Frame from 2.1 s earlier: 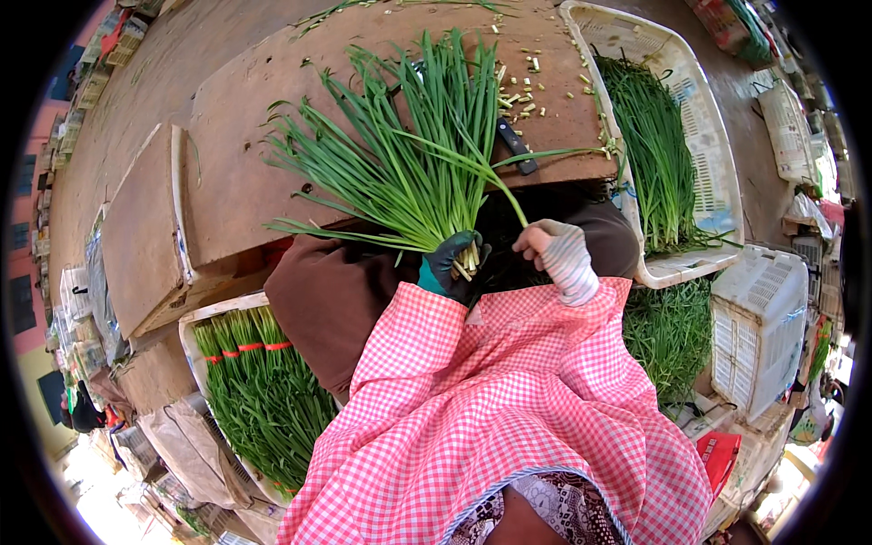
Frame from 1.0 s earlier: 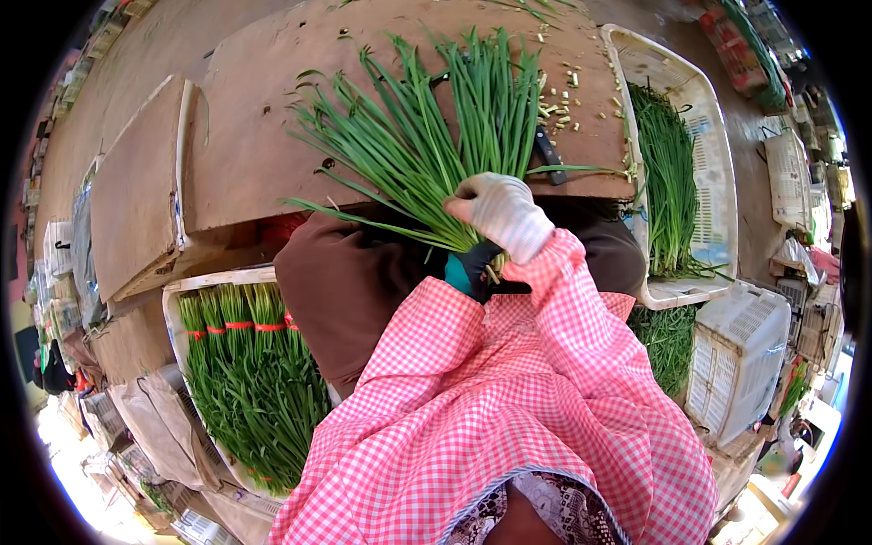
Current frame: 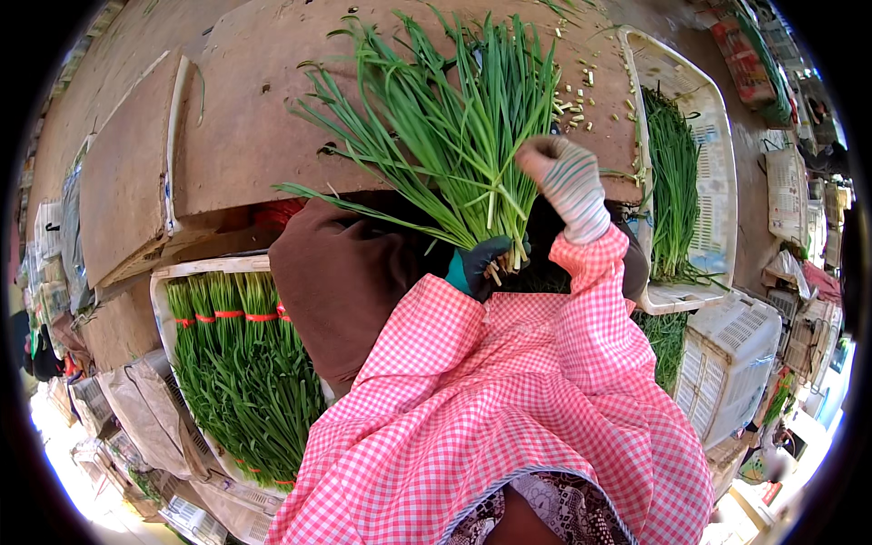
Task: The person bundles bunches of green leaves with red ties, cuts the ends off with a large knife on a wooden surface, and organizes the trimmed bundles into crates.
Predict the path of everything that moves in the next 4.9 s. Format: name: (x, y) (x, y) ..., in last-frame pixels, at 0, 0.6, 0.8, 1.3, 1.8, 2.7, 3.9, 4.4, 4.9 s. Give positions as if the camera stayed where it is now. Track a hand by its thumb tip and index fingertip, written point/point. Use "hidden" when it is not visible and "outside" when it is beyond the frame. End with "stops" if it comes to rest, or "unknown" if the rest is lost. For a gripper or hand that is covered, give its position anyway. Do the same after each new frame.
bunch of long green chives: (456, 143) (445, 138) (447, 138) (457, 143) (447, 146) (525, 147) (471, 157) (461, 159) (453, 151)
left hand: (501, 238)/(514, 228) (497, 231)/(503, 235) (499, 240)/(510, 236) (498, 232)/(507, 224) (494, 221)/(501, 213) (497, 255)/(477, 217) (489, 242)/(503, 244) (471, 242)/(484, 237) (483, 238)/(487, 229)
right hand: (520, 155)/(525, 155) (475, 222)/(496, 215) (506, 211)/(507, 209) (507, 253)/(504, 253) (670, 374)/(673, 372) (480, 237)/(482, 217) (523, 234)/(518, 233) (504, 250)/(505, 249) (547, 246)/(543, 245)

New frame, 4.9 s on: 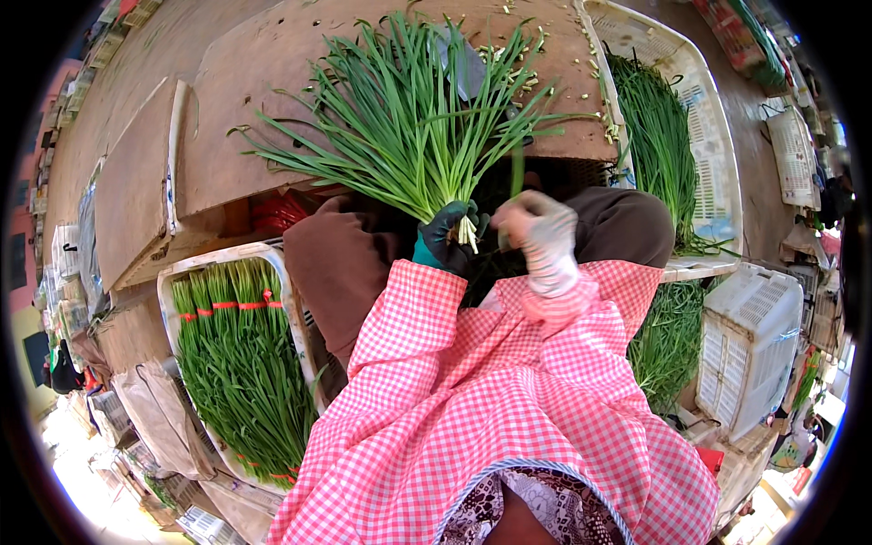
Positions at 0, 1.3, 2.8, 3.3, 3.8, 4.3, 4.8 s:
bunch of long green chives: (416, 129) (439, 126) (517, 105) (521, 105) (514, 107) (563, 92) (576, 90)
red tie strip: hidden hidden hidden hidden hidden (341, 165) (427, 44)
left hand: (453, 211)/(459, 203) (519, 269)/(483, 225) (379, 326)/(380, 325) (367, 293)/(368, 292) (355, 271)/(352, 262) (330, 94)/(332, 89) (439, 57)/(435, 61)
right hand: (513, 208)/(509, 209) (475, 206)/(474, 189) (549, 179)/(543, 164) (543, 177)/(545, 153) (539, 173)/(534, 166) (567, 164)/(558, 152) (577, 161)/(565, 151)

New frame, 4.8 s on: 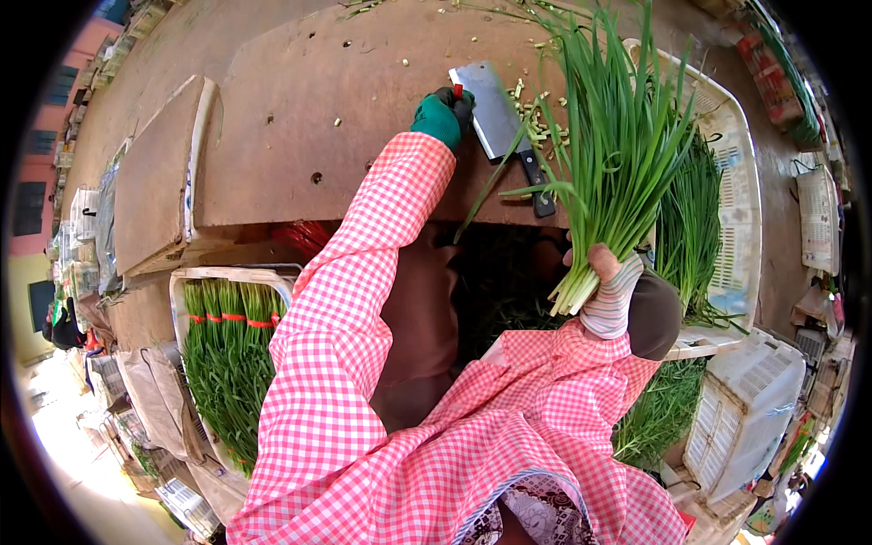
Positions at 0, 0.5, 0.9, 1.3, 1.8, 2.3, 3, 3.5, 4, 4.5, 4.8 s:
bunch of long green chives: (613, 163) (623, 172) (619, 173) (611, 138) (619, 153) (573, 127) (546, 58) (296, 10) (479, 43) (495, 57) (511, 75)
red tie strip: (458, 93) (479, 67) (491, 130) (424, 169) (424, 169) (424, 169) (424, 169) (424, 169) (425, 197) (435, 177) (437, 177)
cleaver with black handle: (501, 128) (569, 132) stops
left hand: (473, 96)/(469, 98) (485, 87)/(485, 86) (493, 154)/(494, 153) (439, 148)/(419, 96) (580, 230)/(588, 212) (598, 183)/(607, 150) (586, 116)/(577, 82) outside (450, 95)/(437, 74) (467, 99)/(448, 82) (493, 108)/(468, 79)
right hand: (599, 245)/(590, 227) (602, 247)/(594, 229) (601, 247)/(591, 233) (596, 213)/(589, 209) (608, 245)/(596, 220) (555, 233)/(564, 211) (524, 100)/(513, 96) (532, 210)/(525, 212) (492, 229)/(484, 226) (453, 249)/(446, 236) (456, 252)/(451, 242)

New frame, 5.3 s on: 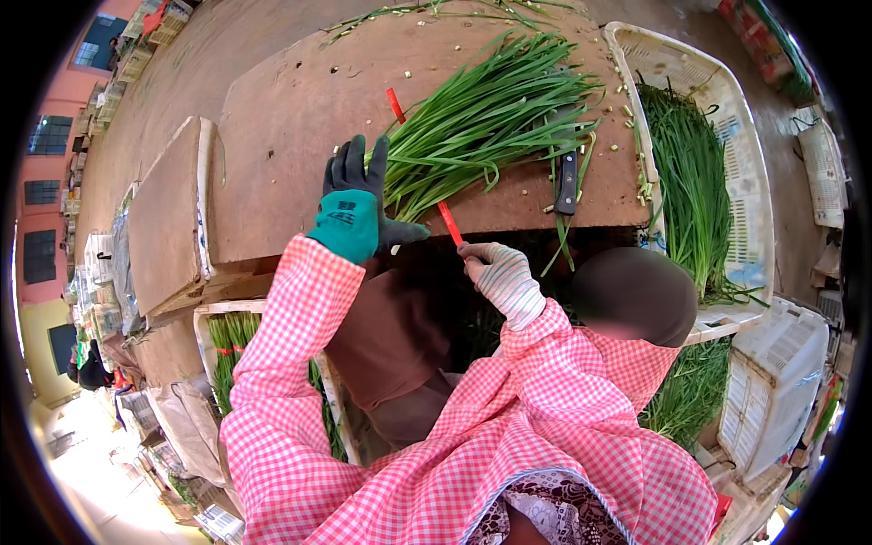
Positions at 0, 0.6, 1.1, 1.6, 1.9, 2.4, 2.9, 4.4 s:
bunch of long green chives: (477, 125) (466, 130) (456, 122) (442, 128) (441, 130) (476, 112) (490, 101) (490, 101)
left hand: (417, 227)/(381, 134) (381, 183)/(364, 146) (375, 173)/(378, 159) (370, 172)/(377, 160) (349, 165)/(354, 155) (443, 203)/(404, 135) (402, 174)/(393, 128) (669, 223)/(666, 229)
right hand: (469, 260)/(464, 251) (501, 210)/(495, 195) (417, 172)/(427, 152) (441, 128)/(432, 128) (503, 182)/(490, 177) (502, 280)/(509, 279) (561, 256)/(570, 255) (671, 266)/(678, 252)

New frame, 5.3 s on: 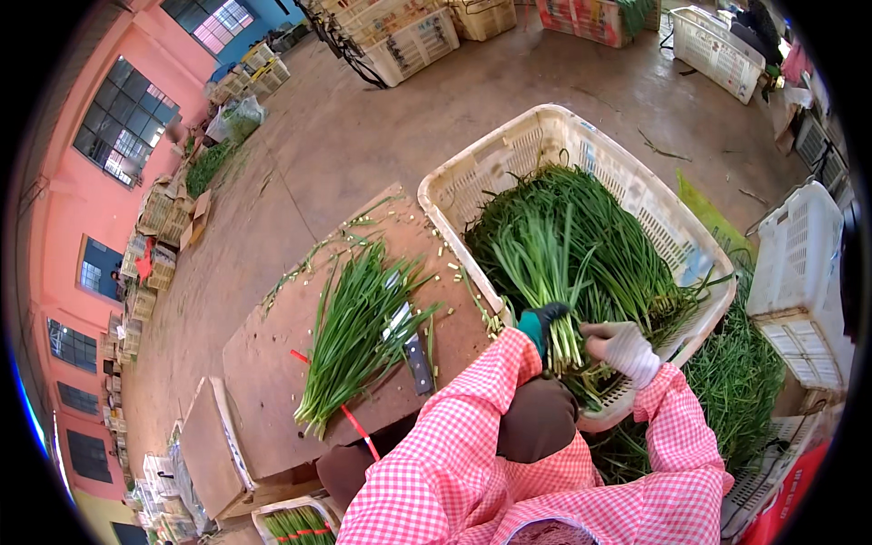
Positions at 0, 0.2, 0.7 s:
bunch of green chives with untrimmed ends: (548, 289) (553, 285) (469, 258)
left hand: (564, 303)/(568, 309) (561, 293)/(573, 302) (474, 294)/(505, 285)
right hand: (587, 342)/(588, 330) (584, 357)/(590, 347) (595, 366)/(608, 347)

